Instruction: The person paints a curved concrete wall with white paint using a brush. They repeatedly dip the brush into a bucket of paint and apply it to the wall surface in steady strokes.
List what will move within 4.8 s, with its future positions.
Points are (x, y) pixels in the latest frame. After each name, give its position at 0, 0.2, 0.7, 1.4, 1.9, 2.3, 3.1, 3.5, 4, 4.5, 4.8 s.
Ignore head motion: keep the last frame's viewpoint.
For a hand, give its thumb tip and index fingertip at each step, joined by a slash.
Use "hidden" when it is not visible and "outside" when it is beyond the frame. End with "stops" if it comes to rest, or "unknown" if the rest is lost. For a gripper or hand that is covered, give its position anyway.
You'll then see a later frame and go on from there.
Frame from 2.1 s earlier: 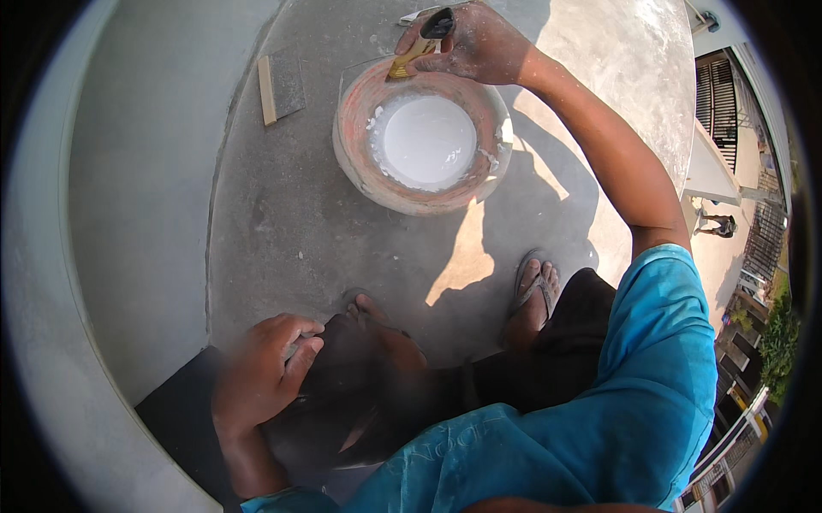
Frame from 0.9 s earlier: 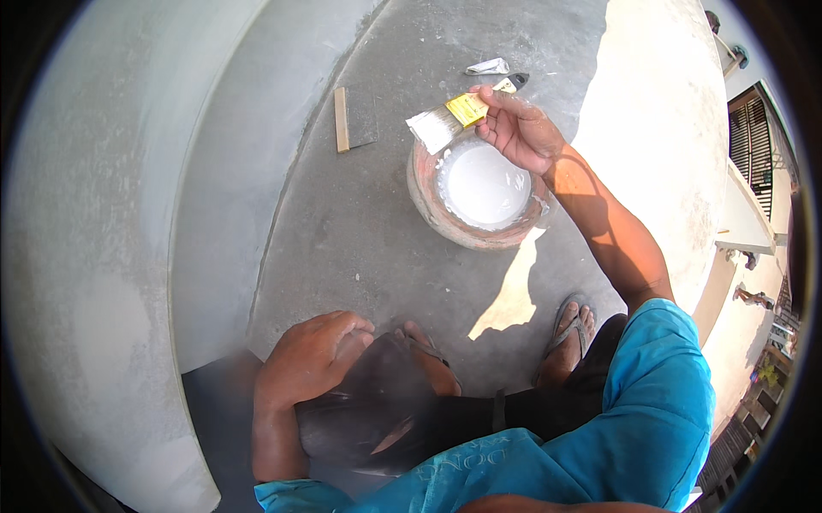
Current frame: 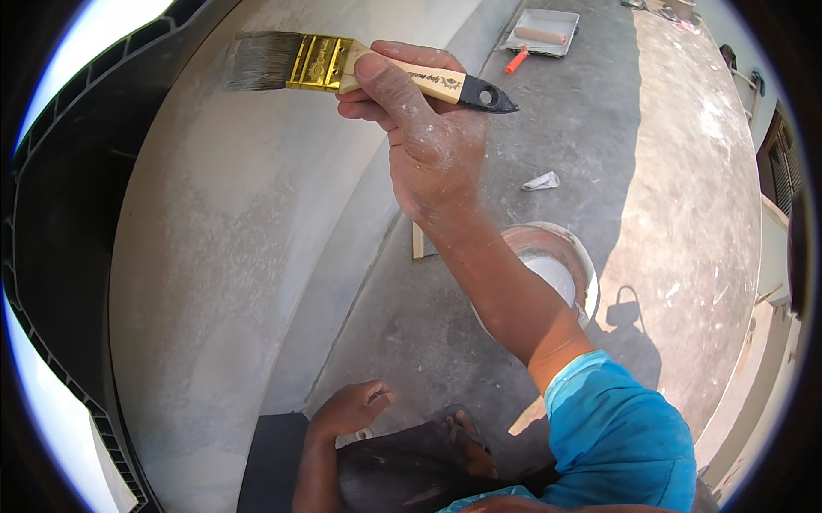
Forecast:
paintbrush with wooden handle: (369, 72) (346, 71) (357, 30) outside outside outside (406, 5) (341, 53) (315, 97) (415, 65) (437, 16)
right hand: (371, 59)/(376, 52) (346, 59)/(355, 56) (355, 28)/(365, 22) outside outside outside outside (312, 54)/(310, 34) (290, 95)/(282, 86) (375, 74)/(395, 40) outside

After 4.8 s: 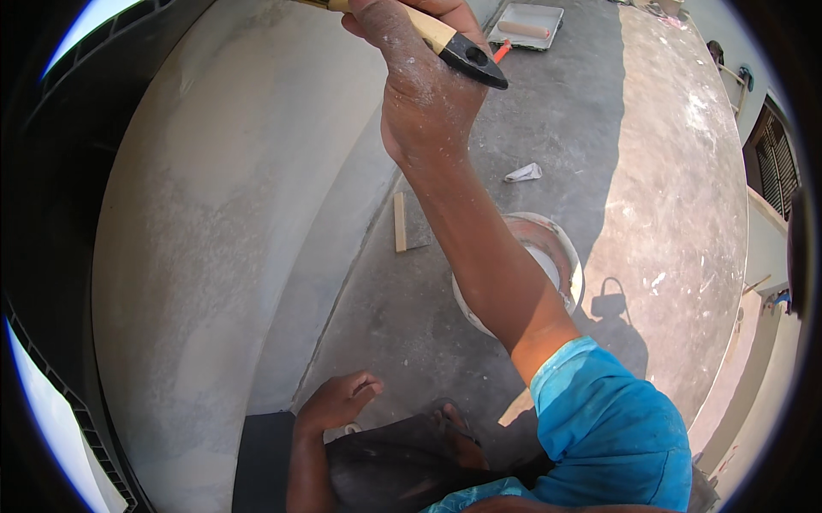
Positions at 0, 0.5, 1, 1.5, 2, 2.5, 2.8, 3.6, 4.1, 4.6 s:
paintbrush with wooden handle: (405, 18) (416, 22) (343, 42) (320, 68) (286, 120) (255, 223) (292, 94) (538, 10) (296, 32) (283, 112)
right hand: outside outside (305, 34)/(324, 18) (271, 77)/(301, 52) (243, 123)/(267, 105) (212, 233)/(234, 212) (250, 103)/(274, 83) outside (290, 26)/(315, 19) (249, 117)/(253, 89)

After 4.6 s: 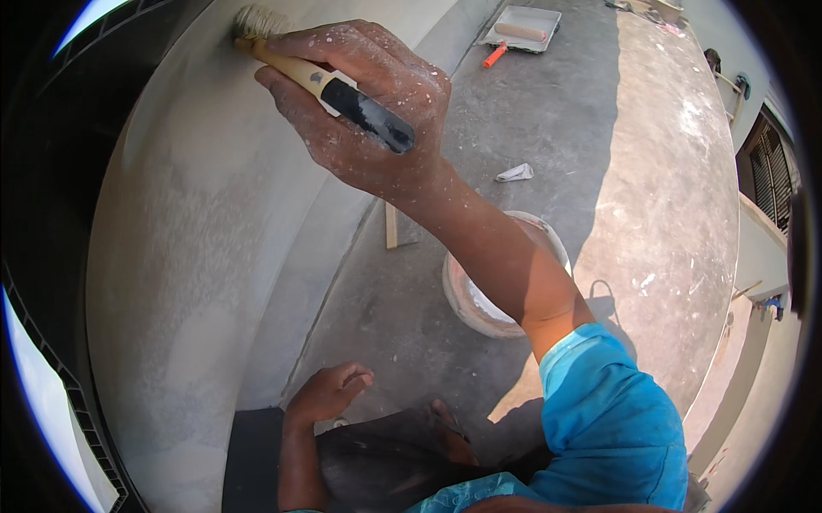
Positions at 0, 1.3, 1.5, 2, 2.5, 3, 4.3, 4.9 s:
paintbrush with wooden handle: (306, 74) outside (411, 16) (343, 50) (288, 288) (314, 229) (379, 173) (370, 189)
right hand: (271, 76)/(281, 48) outside (363, 5)/outside (311, 77)/(323, 56) (265, 270)/(263, 261) (292, 220)/(283, 203) (349, 193)/(353, 163) (346, 215)/(347, 200)

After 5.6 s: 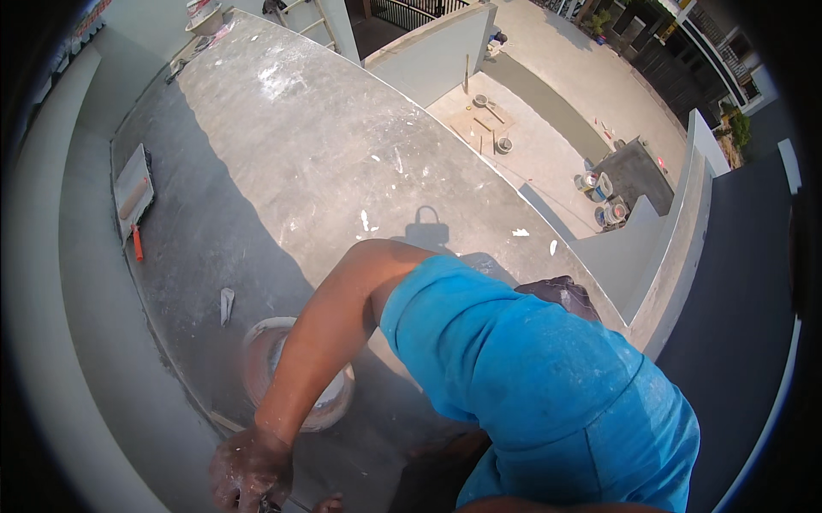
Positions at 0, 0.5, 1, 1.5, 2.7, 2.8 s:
paintbrush with wooden handle: (266, 504) (250, 367) (248, 312) (252, 320) (281, 375) (282, 373)
left hand: (339, 500)/(342, 498) (326, 436)/(328, 436) (327, 383)/(325, 387) (331, 382)/(328, 387) (453, 497)/(465, 489) (452, 496)/(465, 489)
right hand: outside/(258, 511) (257, 387)/(252, 382) (252, 339)/(250, 334) (259, 349)/(253, 340) (276, 375)/(268, 368) (276, 374)/(268, 368)

